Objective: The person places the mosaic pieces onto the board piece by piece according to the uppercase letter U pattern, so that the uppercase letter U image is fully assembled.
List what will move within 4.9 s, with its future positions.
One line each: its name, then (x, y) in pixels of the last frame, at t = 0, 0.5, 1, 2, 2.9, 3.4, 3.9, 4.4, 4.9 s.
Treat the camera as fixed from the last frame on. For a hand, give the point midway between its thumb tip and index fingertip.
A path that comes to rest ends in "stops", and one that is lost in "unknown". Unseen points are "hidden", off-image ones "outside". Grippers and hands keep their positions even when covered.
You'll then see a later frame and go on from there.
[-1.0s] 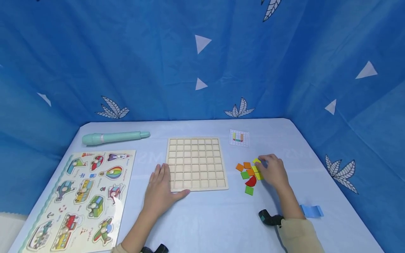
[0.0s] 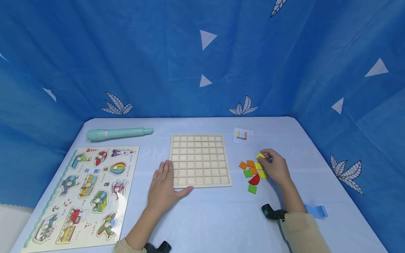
yellow square mosaic tile: (260, 156) (249, 147) (228, 140) (196, 139) (186, 141) (184, 142) stops
right hand: (261, 156) (249, 146) (227, 139) (194, 138) (183, 141) (182, 142) stops

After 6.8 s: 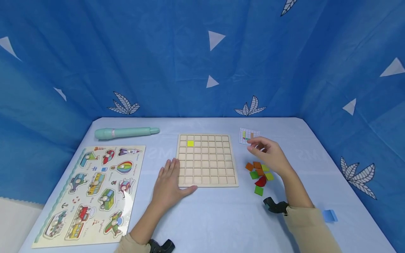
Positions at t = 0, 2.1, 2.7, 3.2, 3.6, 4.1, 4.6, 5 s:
yellow square mosaic tile: (265, 167) (265, 167) (265, 167) (265, 167) (265, 167) (267, 165) (258, 154) (239, 146)
right hand: (248, 145) (269, 160) (268, 165) (267, 167) (267, 168) (268, 166) (258, 154) (239, 147)

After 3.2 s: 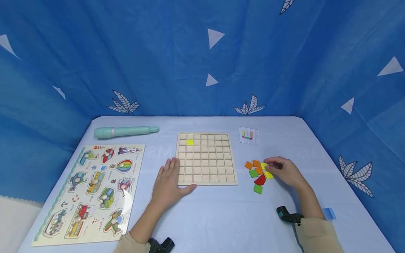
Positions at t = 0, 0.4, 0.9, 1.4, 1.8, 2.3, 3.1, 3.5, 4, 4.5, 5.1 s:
yellow square mosaic tile: (265, 166) (265, 166) (266, 164) (257, 153) (238, 145) (219, 141) (193, 143) (190, 145) (191, 148) stops
right hand: (266, 166) (266, 167) (267, 165) (257, 153) (238, 146) (219, 141) (191, 142) (189, 144) (189, 147) stops

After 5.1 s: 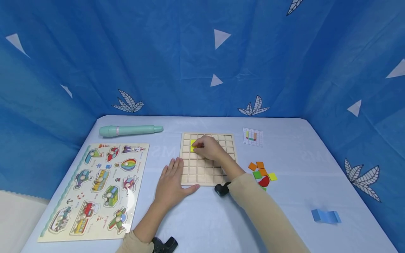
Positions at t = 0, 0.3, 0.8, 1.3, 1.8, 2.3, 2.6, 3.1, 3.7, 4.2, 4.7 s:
right hand: (192, 149) (192, 149) (197, 147) (209, 150) (232, 155) (261, 160) (271, 161) (273, 169) (273, 176) stops

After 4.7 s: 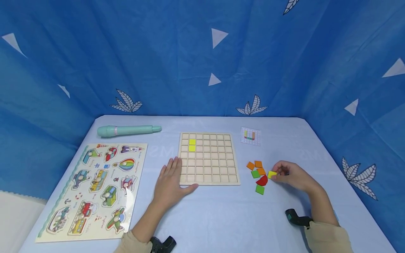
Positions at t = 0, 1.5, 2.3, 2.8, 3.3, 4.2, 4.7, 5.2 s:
yellow square mosaic tile: (272, 174) (207, 151) (193, 153) stops
right hand: (273, 176) (207, 152) (192, 153) (191, 153) (191, 153) (190, 156) (202, 155) (237, 161)

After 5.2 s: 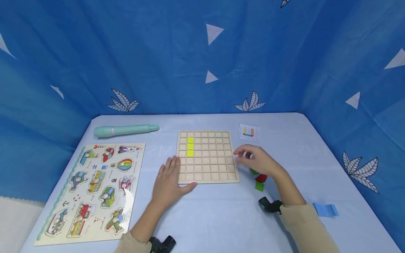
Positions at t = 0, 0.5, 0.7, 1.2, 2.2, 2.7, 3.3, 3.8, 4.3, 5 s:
red quarter-circle mosaic tile: (259, 180) (259, 180) (260, 179) (260, 178) (256, 166) (243, 155) (215, 150) (197, 150) (191, 151) (190, 157)
right hand: (235, 159) (260, 172) (263, 177) (262, 181) (257, 170) (242, 158) (215, 151) (196, 151) (189, 152) (188, 159)

